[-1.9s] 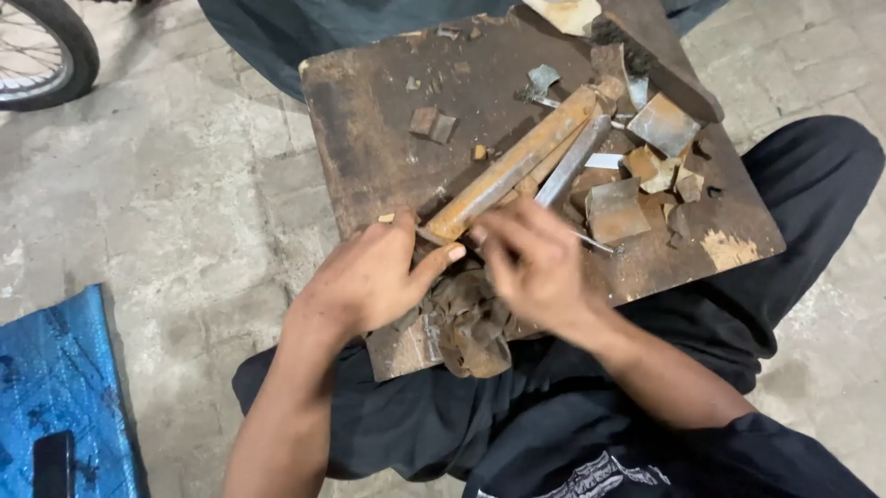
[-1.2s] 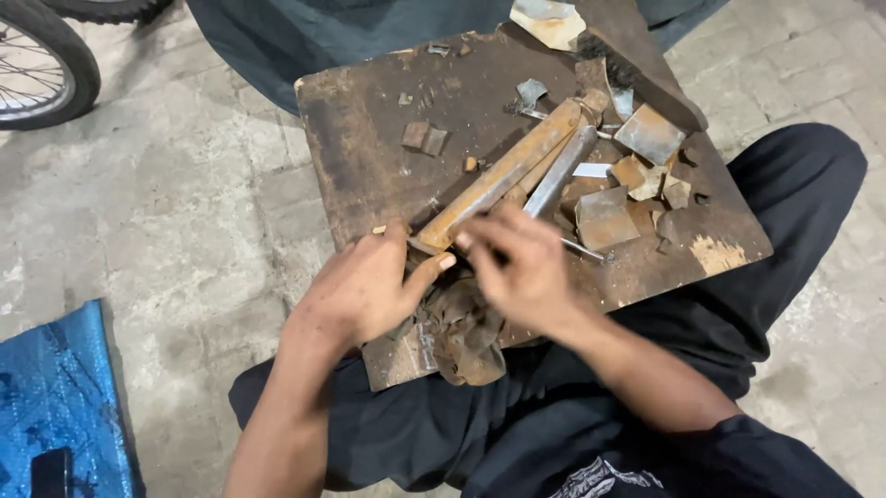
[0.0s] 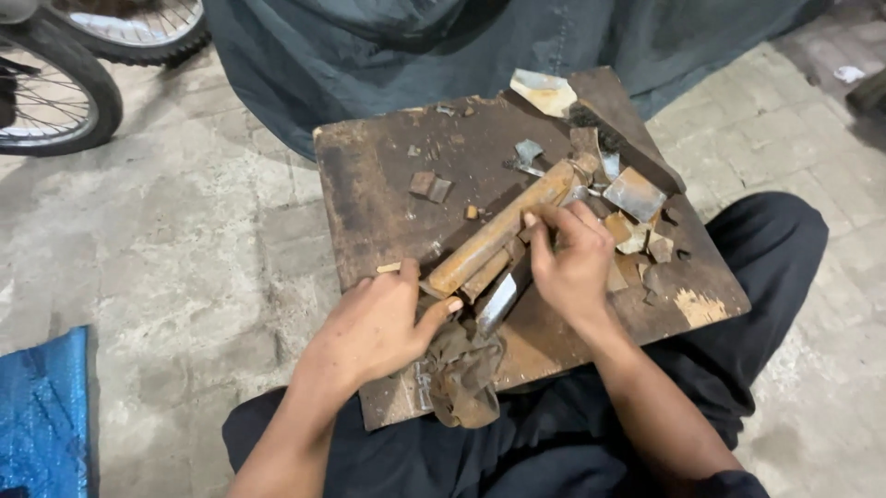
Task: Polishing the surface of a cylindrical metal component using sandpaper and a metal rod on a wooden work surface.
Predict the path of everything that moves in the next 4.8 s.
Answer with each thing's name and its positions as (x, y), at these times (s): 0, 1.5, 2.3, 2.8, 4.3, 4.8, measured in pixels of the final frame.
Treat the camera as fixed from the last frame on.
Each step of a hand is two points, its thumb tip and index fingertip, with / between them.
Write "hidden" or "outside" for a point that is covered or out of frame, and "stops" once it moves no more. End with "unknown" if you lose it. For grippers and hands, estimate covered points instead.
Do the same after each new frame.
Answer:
small folded sandpaper piece: (527, 213) (514, 226) (521, 224) (559, 184) hidden hidden
left hand: (444, 305)/(409, 286) (450, 298)/(409, 297) (449, 300)/(406, 303) (448, 305)/(413, 289) (442, 310)/(402, 292) (440, 322)/(403, 292)
right hand: (532, 219)/(530, 217) (538, 239)/(520, 226) (536, 237)/(525, 222) (565, 195)/(557, 188) (470, 282)/(461, 276) (489, 278)/(466, 274)

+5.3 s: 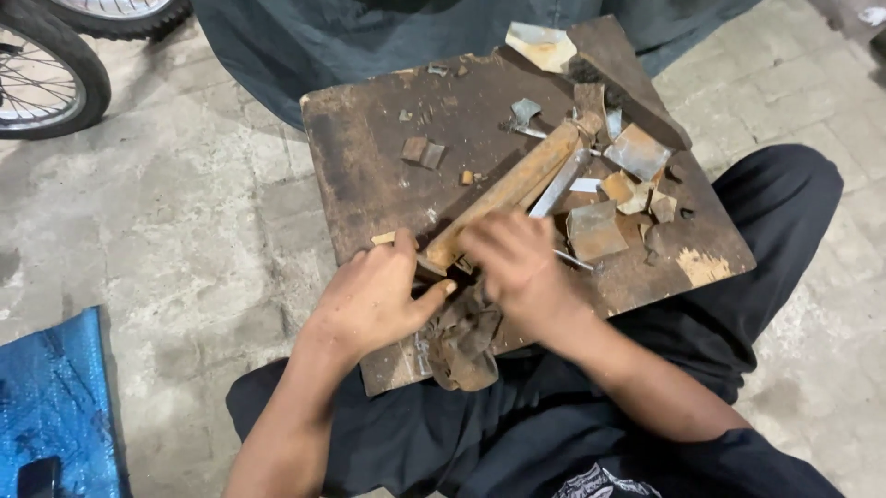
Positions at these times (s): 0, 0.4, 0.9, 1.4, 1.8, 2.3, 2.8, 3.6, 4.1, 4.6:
small folded sandpaper piece: hidden (480, 217) hidden hidden hidden hidden (440, 259) (474, 220) (452, 243) (466, 223)
right hand: (481, 261)/(456, 238) (499, 232)/(475, 224) (491, 236)/(471, 233) (477, 249)/(457, 250) (497, 239)/(469, 233) (502, 233)/(479, 234) (462, 266)/(441, 266) (496, 224)/(479, 223) (456, 251)/(448, 244) (481, 228)/(469, 223)

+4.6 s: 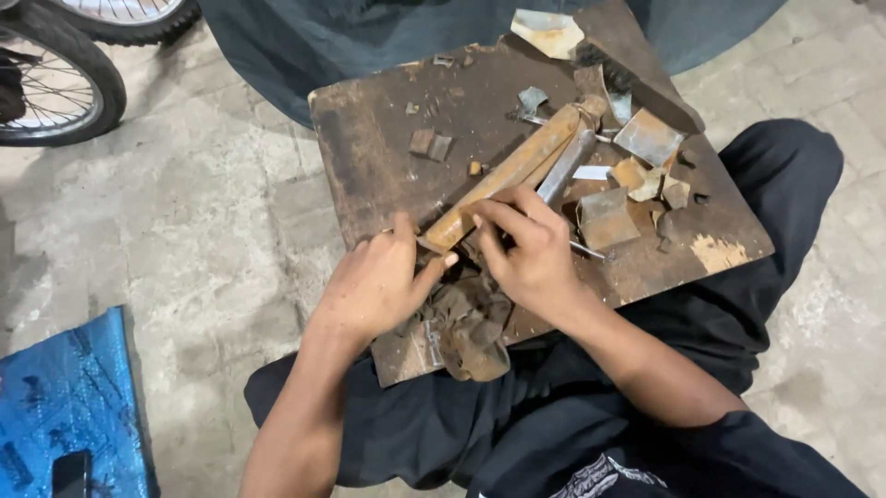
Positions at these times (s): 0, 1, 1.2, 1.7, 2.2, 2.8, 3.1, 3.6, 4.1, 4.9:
small folded sandpaper piece: (468, 213) (466, 225) (468, 214) (452, 235) (478, 216) (472, 217) hidden hidden hidden hidden
right hand: (482, 217)/(471, 213) (472, 234)/(466, 227) (479, 221)/(471, 214) (460, 239)/(450, 236) (481, 221)/(475, 215) (482, 222)/(478, 220) (478, 227)/(466, 226) (480, 227)/(456, 225) (457, 252)/(440, 244) (491, 232)/(473, 224)

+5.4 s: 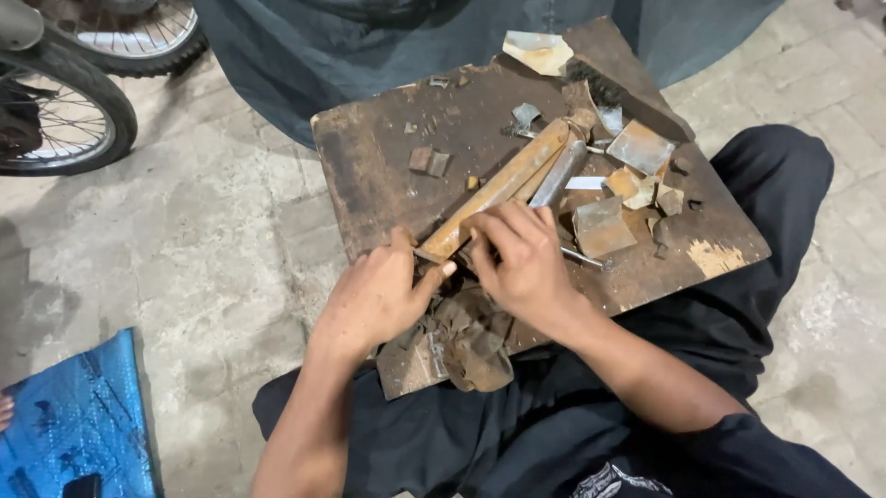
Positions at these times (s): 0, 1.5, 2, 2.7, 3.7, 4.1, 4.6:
small folded sandpaper piece: (467, 227) (459, 232) (462, 241) (449, 240) (445, 251) (441, 252) (468, 226)
right hand: (475, 231)/(468, 228) (468, 238)/(460, 242) (471, 242)/(461, 242) (454, 239)/(446, 240) (456, 253)/(445, 254) (457, 254)/(439, 254) (477, 231)/(464, 230)

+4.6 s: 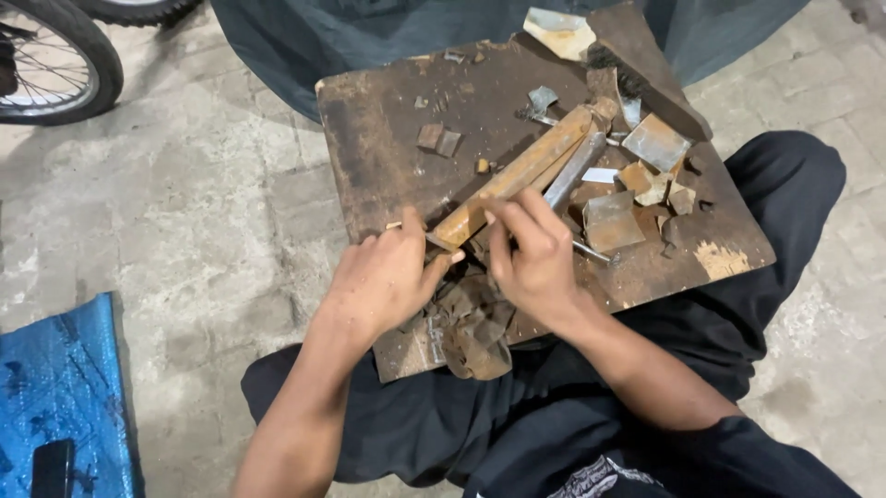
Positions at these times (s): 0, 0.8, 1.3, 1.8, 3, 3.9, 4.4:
small folded sandpaper piece: (485, 208) (461, 232) (532, 168) (519, 187) (564, 139) (559, 148) (522, 182)
left hand: (441, 261)/(408, 237) (440, 262)/(406, 240) (436, 259)/(406, 238) (439, 265)/(404, 241) (432, 260)/(402, 243) (439, 268)/(404, 248) (442, 275)/(406, 257)
right hand: (493, 213)/(481, 211) (469, 235)/(461, 231) (538, 176)/(530, 173) (525, 198)/(514, 195) (564, 156)/(564, 154) (560, 154)/(560, 150) (527, 180)/(525, 184)

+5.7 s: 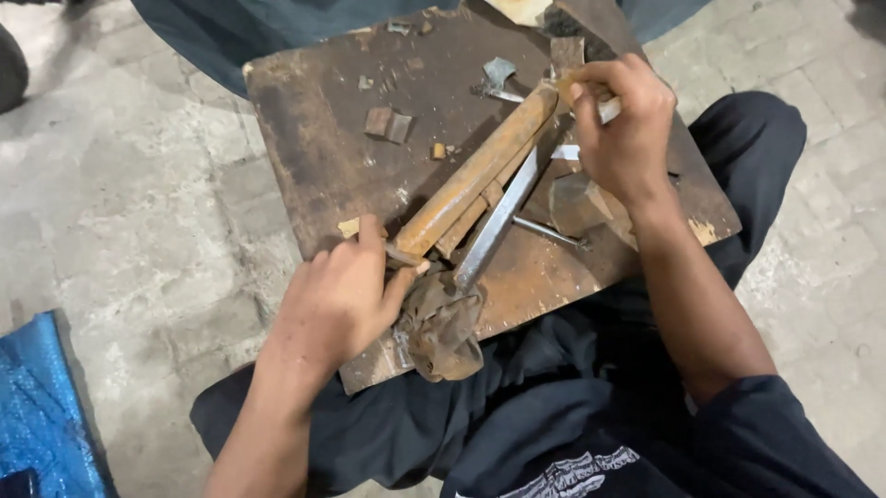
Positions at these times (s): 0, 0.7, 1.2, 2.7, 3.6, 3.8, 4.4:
small folded sandpaper piece: (569, 86) (565, 115) (568, 113) (544, 107) (551, 99) (547, 107) (553, 94)
left hand: (400, 269)/(364, 251) (445, 277)/(385, 245) (441, 271)/(378, 242) (425, 259)/(370, 245) (419, 244)/(361, 233) (418, 251)/(361, 239) (426, 249)/(363, 235)
right hand: (581, 91)/(577, 80) (571, 121)/(564, 116) (575, 122)/(565, 115) (554, 115)/(539, 106) (560, 107)/(551, 96) (554, 113)/(542, 114) (560, 92)/(544, 101)

